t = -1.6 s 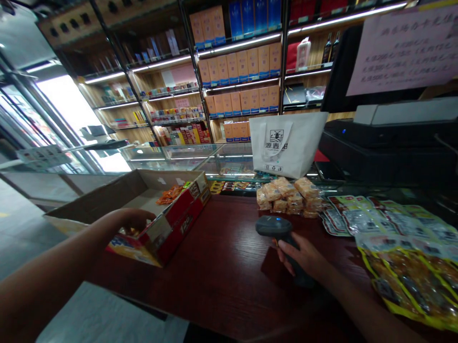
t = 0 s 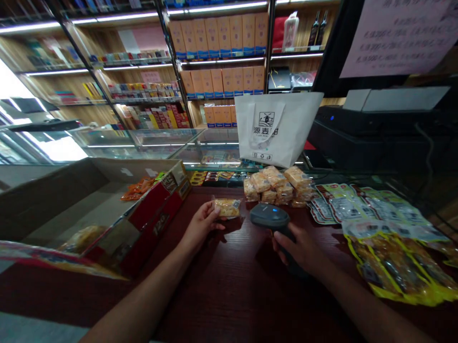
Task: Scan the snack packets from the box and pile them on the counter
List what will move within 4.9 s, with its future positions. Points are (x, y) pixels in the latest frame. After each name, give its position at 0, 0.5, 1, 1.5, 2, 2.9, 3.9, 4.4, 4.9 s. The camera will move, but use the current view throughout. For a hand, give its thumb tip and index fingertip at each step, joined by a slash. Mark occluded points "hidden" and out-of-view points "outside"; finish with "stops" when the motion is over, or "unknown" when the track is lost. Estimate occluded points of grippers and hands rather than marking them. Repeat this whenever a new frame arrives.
clear-wrapped yellow snack packet: (227, 208) (232, 208) (232, 208) (234, 209) (233, 204) (286, 165) stops
left hand: (224, 209)/(221, 205) (224, 210)/(223, 206) (223, 208)/(222, 204) (225, 209)/(223, 205) (223, 205)/(221, 200) (282, 158)/(281, 160) unknown

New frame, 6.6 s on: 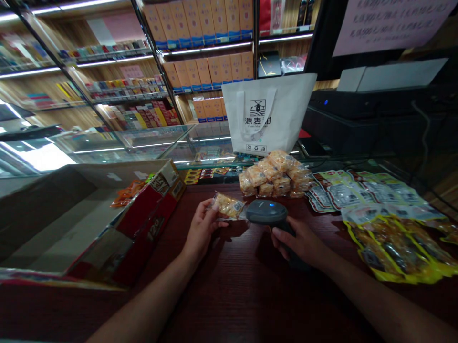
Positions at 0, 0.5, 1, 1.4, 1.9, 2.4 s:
clear-wrapped yellow snack packet: (229, 206) (229, 205) (231, 205) (228, 200) (258, 166) (261, 166)
left hand: (220, 206)/(215, 202) (220, 207)/(215, 202) (222, 207)/(217, 202) (217, 198)/(214, 194) (250, 159)/(248, 162) (255, 159)/(250, 161)

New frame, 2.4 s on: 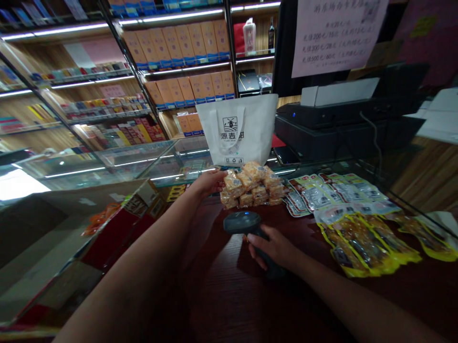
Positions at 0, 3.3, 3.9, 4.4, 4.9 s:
dark gray barcode scanner: (248, 227) hidden hidden (254, 228) (254, 248)
clear-wrapped yellow snack packet: hidden (143, 241) (156, 238) (127, 215) (186, 237)

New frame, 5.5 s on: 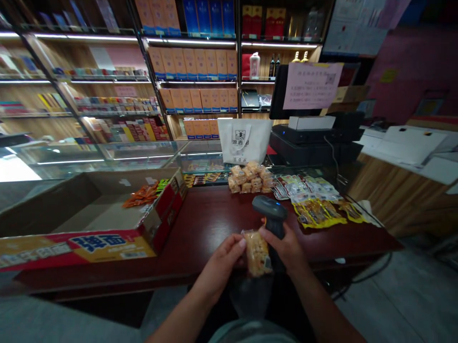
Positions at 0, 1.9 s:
clear-wrapped yellow snack packet: (257, 252) (222, 198)
left hand: (249, 242)/(249, 246) (212, 187)/(210, 184)

